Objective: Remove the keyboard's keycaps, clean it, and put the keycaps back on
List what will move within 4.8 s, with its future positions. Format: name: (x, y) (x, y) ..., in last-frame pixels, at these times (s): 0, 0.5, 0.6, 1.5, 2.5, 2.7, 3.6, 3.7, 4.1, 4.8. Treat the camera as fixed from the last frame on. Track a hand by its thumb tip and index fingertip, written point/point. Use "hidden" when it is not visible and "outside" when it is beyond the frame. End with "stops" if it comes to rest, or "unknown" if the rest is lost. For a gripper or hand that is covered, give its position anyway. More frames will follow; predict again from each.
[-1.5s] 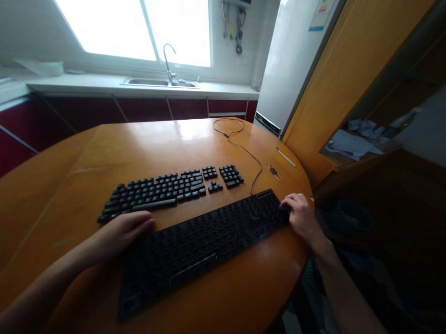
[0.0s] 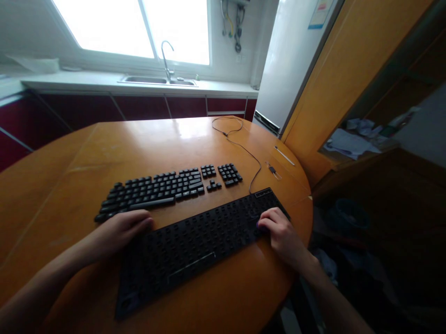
purple cleaning cloth: (262, 226) (255, 231) (262, 226) (251, 235) (248, 246) (251, 243) (283, 225) (295, 219) (294, 216) (291, 216)
right hand: (274, 224)/(262, 229) (266, 229)/(252, 235) (270, 225)/(257, 230) (258, 242)/(245, 235) (255, 253)/(244, 252) (257, 252)/(247, 248) (289, 227)/(282, 224) (297, 221)/(291, 219) (297, 217)/(290, 215) (295, 219)/(288, 216)

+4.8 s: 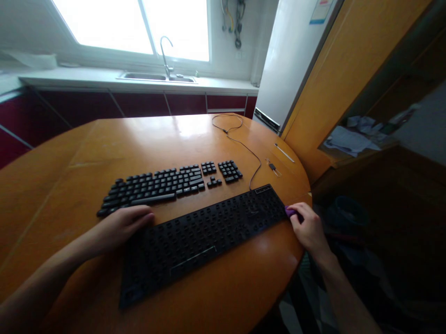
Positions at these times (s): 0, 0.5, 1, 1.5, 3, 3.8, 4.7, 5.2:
black keyboard base: (205, 238) (207, 234) (221, 232) (211, 235) (226, 227) stops
purple cleaning cloth: (291, 212) (290, 213) (287, 196) (282, 143) hidden hidden (264, 156) (264, 156)
small black keycap: hidden hidden hidden hidden (122, 214) (122, 214) (122, 214) (113, 217)
left hand: (155, 217)/(146, 227) (156, 218)/(142, 229) (155, 219)/(145, 230) (153, 218)/(145, 229) (102, 215)/(103, 215) (105, 207)/(110, 215) (102, 220)/(105, 217) (99, 223)/(105, 223)
right hand: (294, 214)/(287, 212) (293, 214)/(286, 212) (289, 198)/(284, 195) (283, 144)/(279, 143) (256, 149)/(255, 148) (248, 152)/(246, 151) (189, 207)/(176, 209) (110, 220)/(117, 221)

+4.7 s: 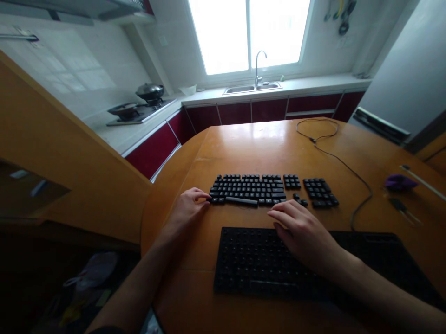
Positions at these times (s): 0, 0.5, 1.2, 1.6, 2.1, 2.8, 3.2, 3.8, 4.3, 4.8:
small black keycap: (212, 200) (210, 202) (220, 240) (222, 283) (223, 282) (222, 279) (222, 285) stops
small black keycap: (217, 200) (215, 200) (229, 250) (229, 283) (229, 282) (230, 282) (229, 285) (228, 284) (229, 286) (231, 280)
left hand: (210, 201)/(211, 198) (208, 202)/(210, 203) (216, 242)/(219, 241) (215, 283)/(216, 292) (217, 281)/(217, 289) (217, 280)/(219, 285) (218, 283)/(219, 288) stops
right hand: (279, 221)/(266, 218) (214, 203)/(217, 205) (230, 253)/(230, 258) (231, 285)/(233, 292) (231, 284)/(234, 294) (232, 282)/(236, 290) (231, 284)/(235, 293) (232, 284)/(235, 293) (231, 285)/(235, 295) (239, 276)/(239, 290)

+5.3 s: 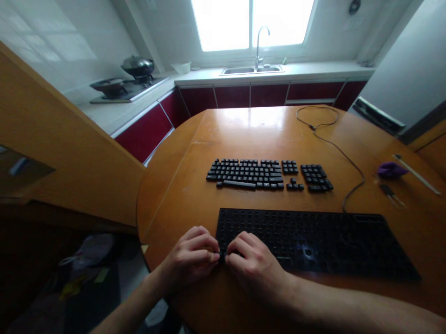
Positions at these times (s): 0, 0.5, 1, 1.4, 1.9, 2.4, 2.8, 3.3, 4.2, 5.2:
black keyboard base: (311, 242) (311, 242) (302, 238) (293, 228) (280, 216) (268, 202) (269, 196) (270, 188) (277, 201) (282, 200)
small black keycap: (221, 257) (218, 259) (209, 213) stops
small black keycap: (227, 257) (226, 259) (217, 213) stops
left hand: (217, 257)/(214, 264) (213, 262)/(218, 257) (229, 158)/(233, 160) (212, 148)/(217, 152) (201, 144)/(208, 148) (201, 145)/(208, 149) (204, 147)/(210, 151) (203, 151)/(204, 149) (212, 158)/(215, 155) (212, 174)/(210, 169)
right hand: (226, 260)/(230, 268) (225, 263)/(231, 266) (265, 266)/(265, 226) (269, 251)/(263, 221) (256, 237)/(253, 210) (248, 221)/(247, 197) unknown

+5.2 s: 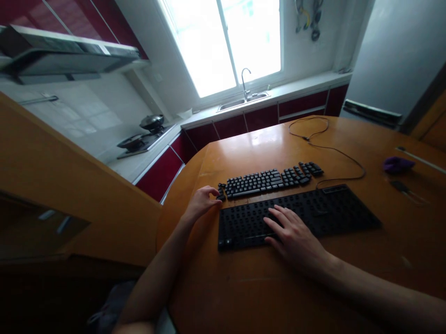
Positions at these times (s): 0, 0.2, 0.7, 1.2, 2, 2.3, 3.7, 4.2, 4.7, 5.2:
long black spacebar keycap: (246, 193) (246, 193) (246, 193) (246, 193) (242, 198) (249, 198) (264, 201) (278, 215) stops
small black keycap: (230, 197) (230, 197) (230, 197) (231, 197) (231, 201) (231, 209) (237, 238) stops
left hand: (221, 202)/(219, 197) (221, 201)/(219, 197) (223, 198)/(222, 195) (229, 199)/(230, 196) (232, 202)/(233, 204) (233, 211)/(233, 210) (235, 244)/(235, 242) (235, 245)/(235, 243) (237, 243)/(235, 241) (235, 241)/(238, 238)
right hand: (270, 236)/(265, 220) (273, 235)/(266, 220) (272, 234)/(267, 220) (268, 225)/(263, 214) (254, 194)/(255, 197) (258, 196)/(259, 198) (273, 206)/(268, 204) (291, 221)/(282, 216) stops

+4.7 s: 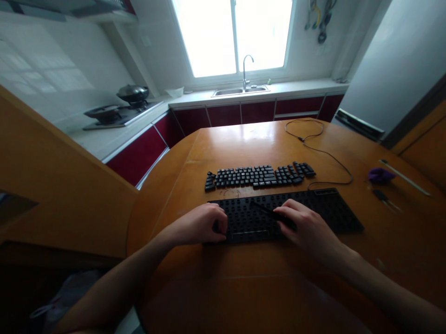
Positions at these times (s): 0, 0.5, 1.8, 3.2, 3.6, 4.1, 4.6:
long black spacebar keycap: (271, 212) (271, 212) (261, 221) (250, 230) stops
left hand: (223, 239)/(222, 236) (222, 237)/(224, 234) (240, 218)/(241, 204) (238, 233)/(239, 232) (238, 238)/(237, 233) (236, 240)/(236, 236) (240, 220)/(241, 220)
right hand: (281, 221)/(273, 214) (282, 220)/(274, 214) (276, 228)/(267, 219) (266, 228)/(262, 231) (266, 230)/(263, 233) (264, 232)/(267, 237) (270, 226)/(266, 229)

